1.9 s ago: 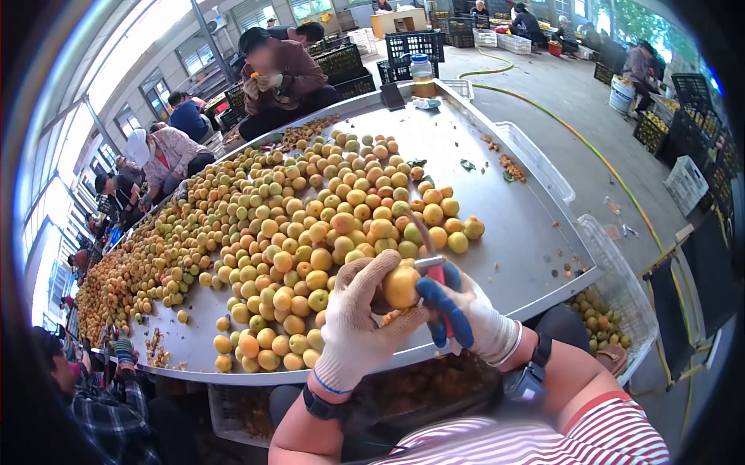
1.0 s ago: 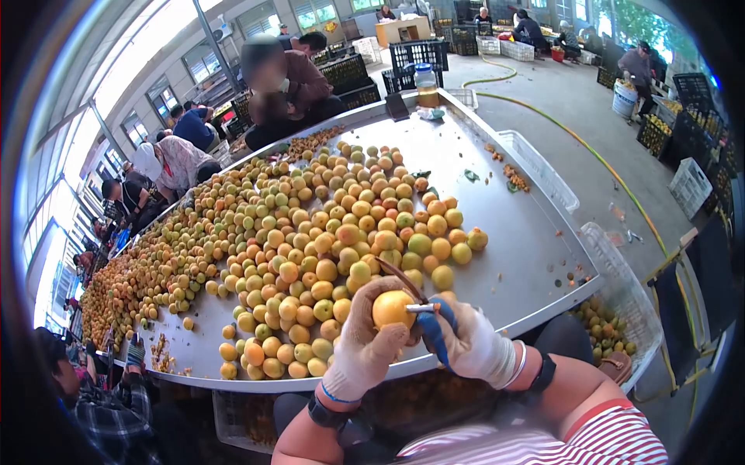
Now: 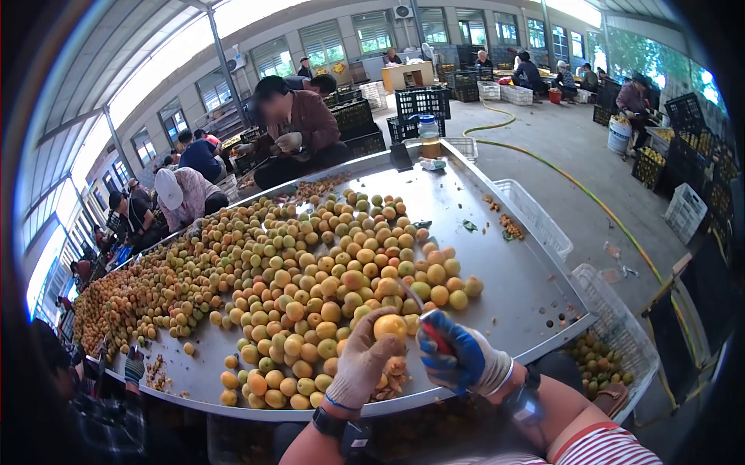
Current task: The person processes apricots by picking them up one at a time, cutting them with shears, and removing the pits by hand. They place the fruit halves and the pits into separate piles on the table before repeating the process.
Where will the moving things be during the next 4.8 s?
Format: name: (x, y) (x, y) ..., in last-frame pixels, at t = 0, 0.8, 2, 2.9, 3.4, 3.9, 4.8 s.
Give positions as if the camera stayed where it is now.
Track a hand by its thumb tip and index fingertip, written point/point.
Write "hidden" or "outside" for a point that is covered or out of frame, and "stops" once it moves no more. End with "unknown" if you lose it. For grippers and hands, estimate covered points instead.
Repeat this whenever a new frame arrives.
red-handled curved fruit knife: (427, 317) (422, 354) (412, 356) (409, 359) (404, 358) (423, 332) (449, 325)
yellow-orange apricot: (390, 330) (376, 336) (383, 333) (388, 335) (378, 330) (374, 340) (415, 363)
left hand: (395, 337)/(391, 313) (380, 355)/(376, 312) (403, 358)/(373, 303) (384, 340)/(397, 321) (357, 331)/(388, 321) (369, 341)/(370, 317) (396, 339)/(421, 363)
right hand: (434, 315)/(430, 350) (422, 367)/(417, 360) (408, 366)/(413, 359) (410, 368)/(414, 355) (406, 367)/(412, 358) (415, 346)/(411, 331) (424, 344)/(426, 333)

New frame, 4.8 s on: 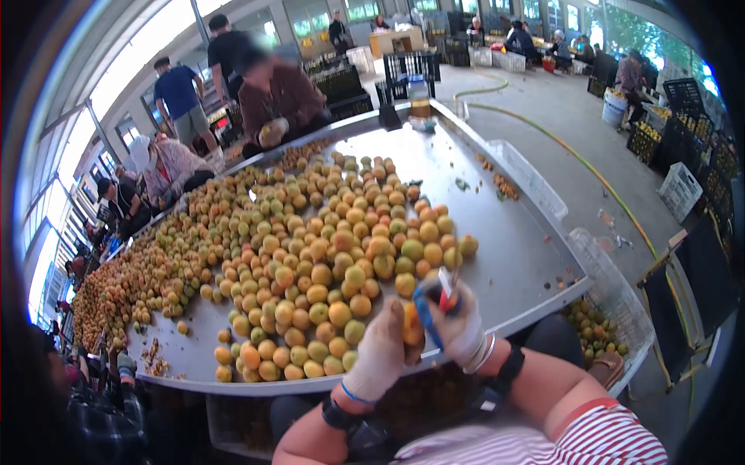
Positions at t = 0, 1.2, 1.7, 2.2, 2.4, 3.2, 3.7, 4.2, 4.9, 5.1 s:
red-handled curved fruit knife: (446, 282) (441, 277) (538, 251) (517, 284) (497, 284) (486, 269) (482, 270) (491, 261) (452, 316) (456, 311)
yellow-orange apricot: (411, 324) (416, 325) (431, 334) (436, 336) (434, 335) (441, 323) (442, 324) (445, 323) (433, 335) (423, 326)
left hand: (389, 299)/(417, 325) (424, 332)/(410, 295) (439, 339)/(437, 314) (441, 343)/(439, 316) (439, 341)/(436, 314) (440, 334)/(442, 307) (440, 333)/(443, 310) (444, 339)/(448, 310) (439, 353)/(442, 332) (449, 341)/(447, 312)
right hand: (420, 304)/(422, 291) (420, 288)/(415, 290) (504, 251)/(484, 293) (469, 277)/(461, 306) (454, 279)/(446, 297) (457, 259)/(453, 283) (451, 263)/(445, 279) (456, 267)/(453, 282) (420, 310)/(424, 320) (443, 309)/(442, 298)

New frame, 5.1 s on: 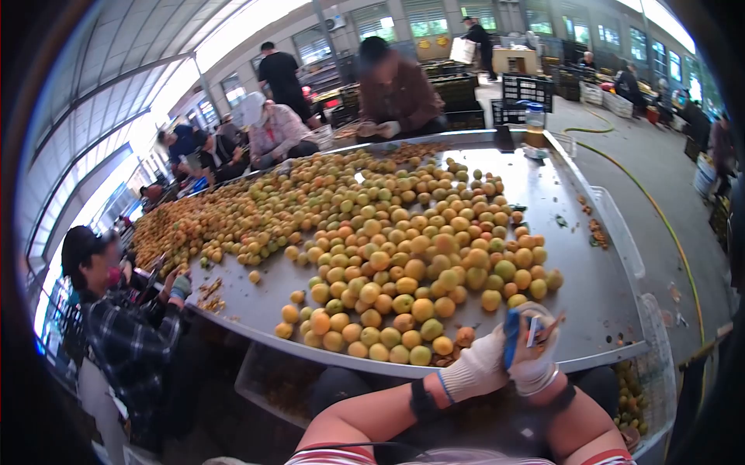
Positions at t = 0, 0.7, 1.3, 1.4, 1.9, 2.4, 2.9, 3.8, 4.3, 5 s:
red-handled curved fruit knife: (537, 332) (561, 283) (520, 303) (521, 303) (524, 301) (552, 276) (535, 280) (540, 284) (529, 285) (513, 309)
yellow-orange apricot: (501, 339) (484, 312) (493, 316) (496, 316) (498, 315) (503, 364) hidden hidden hidden hidden
green-yellow apricot with orange blush: hidden hidden hidden hidden hidden hidden hidden hidden (488, 290) (489, 309)
left hand: (516, 361)/(524, 333) (487, 317)/(485, 303) (479, 297)/(483, 283) (489, 301)/(494, 291) (478, 294)/(486, 291) (502, 358)/(506, 344) (460, 287)/(450, 263) (462, 283)/(443, 257) (490, 304)/(488, 271) (494, 318)/(495, 290)
right hand: (527, 328)/(529, 317) (543, 275)/(534, 284) (500, 307)/(501, 304) (503, 307)/(504, 305) (505, 306)/(509, 307) (536, 278)/(536, 282) (528, 289)/(533, 280) (533, 289)/(533, 286) (533, 292)/(522, 296) (513, 316)/(508, 317)

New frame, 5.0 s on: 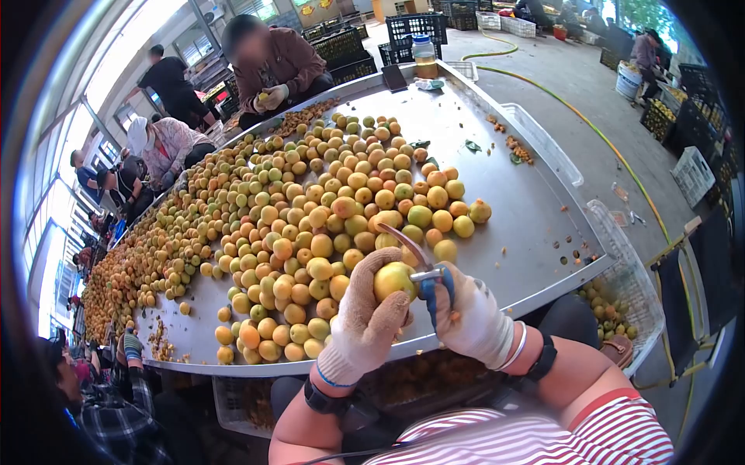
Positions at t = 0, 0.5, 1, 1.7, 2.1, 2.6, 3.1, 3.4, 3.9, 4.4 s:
red-handled curved fruit knife: (427, 273) (421, 277) (449, 240) (427, 307) (410, 315) (407, 309) (414, 308) (396, 312) (438, 275) (447, 288)
green-yellow apricot with orange blush: (395, 284) (386, 284) (413, 274) (366, 284) (360, 292) (358, 277) (373, 283) (323, 269) (401, 300) (420, 295)
left hand: (402, 295)/(397, 257) (374, 281)/(395, 255) (422, 303)/(394, 254) (398, 318)/(352, 251) (392, 327)/(341, 260) (359, 290)/(348, 241) (391, 302)/(362, 246) (311, 285)/(336, 244) (404, 310)/(390, 276) (426, 300)/(415, 288)
right hand: (428, 283)/(425, 284) (434, 257)/(432, 310) (437, 254)/(428, 257) (430, 318)/(420, 303) (412, 325)/(408, 305) (412, 320)/(409, 307) (407, 322)/(409, 306) (402, 322)/(404, 308) (402, 294)/(410, 269) (410, 299)/(421, 277)

